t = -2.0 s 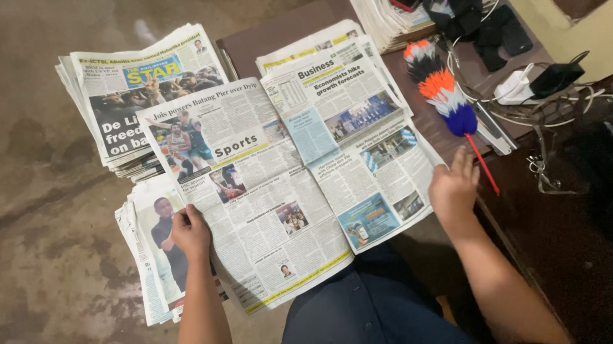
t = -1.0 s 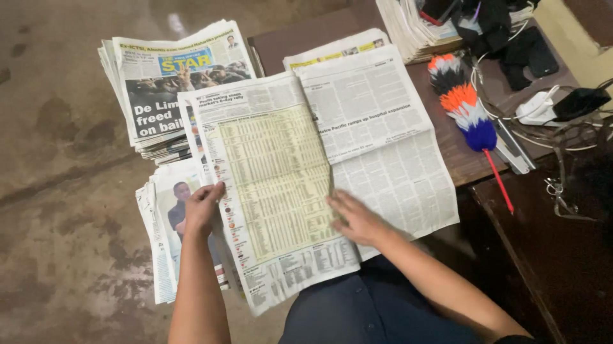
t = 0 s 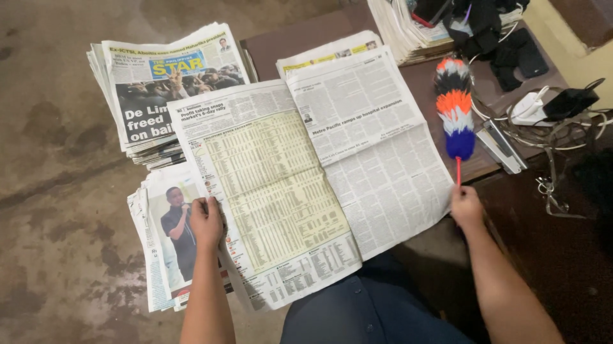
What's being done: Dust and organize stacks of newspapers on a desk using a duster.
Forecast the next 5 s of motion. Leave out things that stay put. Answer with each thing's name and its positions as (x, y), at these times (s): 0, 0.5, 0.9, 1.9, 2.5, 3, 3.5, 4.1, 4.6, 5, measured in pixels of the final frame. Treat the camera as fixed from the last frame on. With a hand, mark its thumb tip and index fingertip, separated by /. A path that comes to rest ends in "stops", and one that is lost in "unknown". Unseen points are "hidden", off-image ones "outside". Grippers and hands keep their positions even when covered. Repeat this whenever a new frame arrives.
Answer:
multicolored feather duster with red handle: (458, 125) (260, 197) (394, 114) (481, 141) (468, 123) stops
left hand: (212, 198)/(212, 202) (210, 200)/(210, 203) (209, 196)/(209, 201) (210, 199)/(210, 204) (209, 197)/(210, 201) (210, 196)/(210, 200) (211, 196)/(210, 201) (216, 198)/(224, 190) (221, 192)/(220, 199) (215, 191)/(215, 196)
right hand: (456, 188)/(460, 190) (339, 227)/(328, 218) (405, 193)/(402, 177) (491, 217)/(495, 198) (448, 201)/(458, 190) (459, 195)/(464, 191) (331, 237)/(334, 239) (329, 232)/(328, 201) (351, 205)/(354, 183) (405, 174)/(419, 159)

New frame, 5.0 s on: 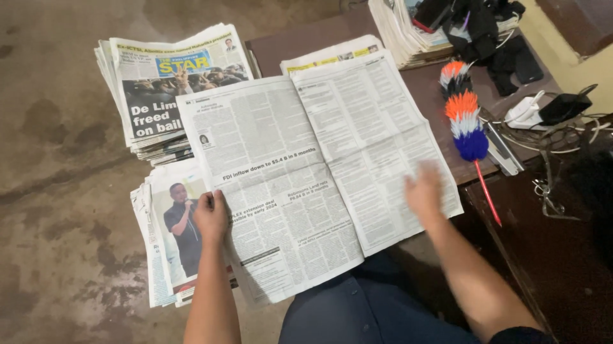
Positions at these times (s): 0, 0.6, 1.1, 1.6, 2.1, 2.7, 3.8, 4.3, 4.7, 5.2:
multicolored feather duster with red handle: (466, 128) (306, 154) (355, 128) (364, 196) (468, 142) (460, 125) stops
left hand: (218, 191)/(217, 196) (217, 194)/(217, 197) (214, 195)/(214, 198) (217, 196)/(215, 200) (216, 198)/(214, 201) (216, 196)/(215, 198) (221, 186)/(204, 178) (352, 179)/(336, 165) (298, 185)/(294, 186) (239, 234)/(237, 238)
right hand: (406, 176)/(419, 162) (359, 225)/(350, 216) (386, 201)/(378, 179) (404, 277)/(397, 270) (486, 231)/(487, 203) (454, 201)/(460, 196) (448, 174)/(451, 175) (350, 231)/(351, 226) (361, 220)/(378, 204) (418, 213)/(431, 207)

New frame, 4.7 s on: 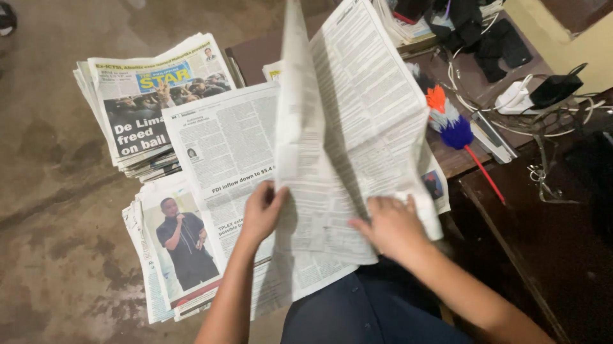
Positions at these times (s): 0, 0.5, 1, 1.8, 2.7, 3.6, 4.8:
open broadsheet newspaper: (316, 167) (321, 167) (317, 169) (313, 158) (317, 153) stops
multicolored feather duster with red handle: (447, 118) (447, 118) (445, 120) (388, 109) (327, 178) (474, 113) (470, 107)
left hand: (289, 190)/(286, 190) (235, 241)/(234, 245) (212, 208)/(192, 209) (203, 194)/(206, 201) (215, 200)/(216, 210) (215, 201)/(218, 210) (221, 203)/(223, 199)
right hand: (354, 220)/(371, 203) (416, 207)/(430, 200) (467, 194)/(490, 178) (415, 195)/(417, 190) (391, 227)/(380, 209) (490, 180)/(492, 161) (299, 273)/(302, 273)

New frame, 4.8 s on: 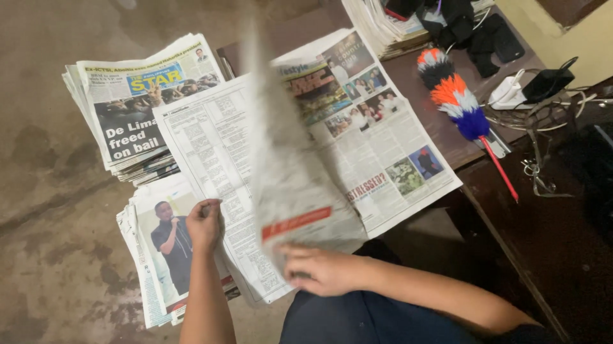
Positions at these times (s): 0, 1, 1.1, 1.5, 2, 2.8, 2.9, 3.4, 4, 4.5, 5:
multicolored feather duster with red handle: (462, 108) (461, 108) (447, 98) (247, 178) (275, 225) (459, 135) (479, 116) (474, 116) stops
right hand: (294, 277)/(297, 277) (486, 177)/(491, 173) (459, 175)/(458, 172) (330, 207)/(321, 194) (362, 244)/(349, 237) (488, 218)/(487, 196) (501, 201)/(500, 181) (455, 181)/(463, 173) (447, 169)/(447, 170) (323, 239)/(315, 229) (335, 234)/(328, 206)

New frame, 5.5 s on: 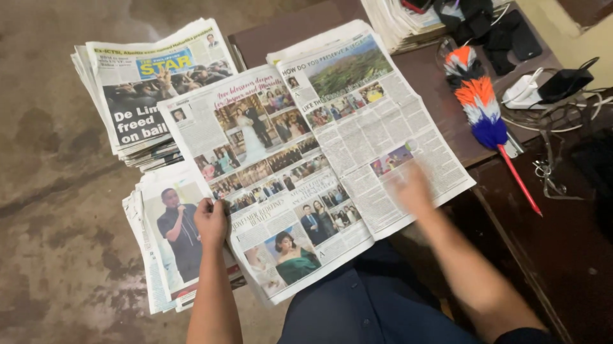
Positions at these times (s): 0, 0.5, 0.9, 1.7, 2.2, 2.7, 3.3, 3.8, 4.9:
multicolored feather duster with red handle: (482, 114) (474, 121) (244, 196) (417, 132) (398, 187) (465, 112) (463, 115) (463, 115) (459, 111)
left hand: (222, 203)/(223, 205) (217, 192)/(224, 204) (212, 197)/(218, 202) (212, 196)/(216, 203) (211, 194)/(214, 202) (210, 194)/(214, 203) (212, 193)/(215, 202) (211, 193)/(215, 200) (216, 196)/(218, 198)
right hand: (392, 183)/(402, 170) (498, 180)/(505, 183) (333, 211)/(326, 209) (430, 209)/(429, 195) (450, 240)/(446, 233) (499, 177)/(498, 163) (468, 182)/(474, 179) (338, 219)/(341, 220) (480, 188)/(485, 186)

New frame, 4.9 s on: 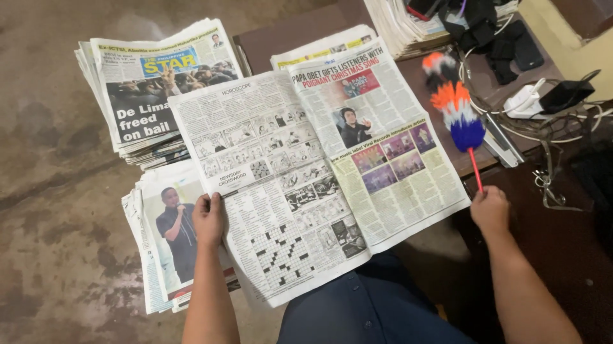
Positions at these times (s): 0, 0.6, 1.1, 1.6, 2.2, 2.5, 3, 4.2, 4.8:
multicolored feather duster with red handle: (461, 118) (299, 140) (282, 209) (369, 166) (348, 208) (355, 207) (328, 242) (405, 174) (400, 181)
right hand: (480, 195)/(484, 193) (360, 187)/(355, 177) (365, 244)/(357, 234) (420, 251)/(417, 238) (419, 273)/(414, 264) (421, 266)/(417, 254) (416, 277)/(413, 266) (447, 254)/(449, 247) (441, 263)/(443, 261)

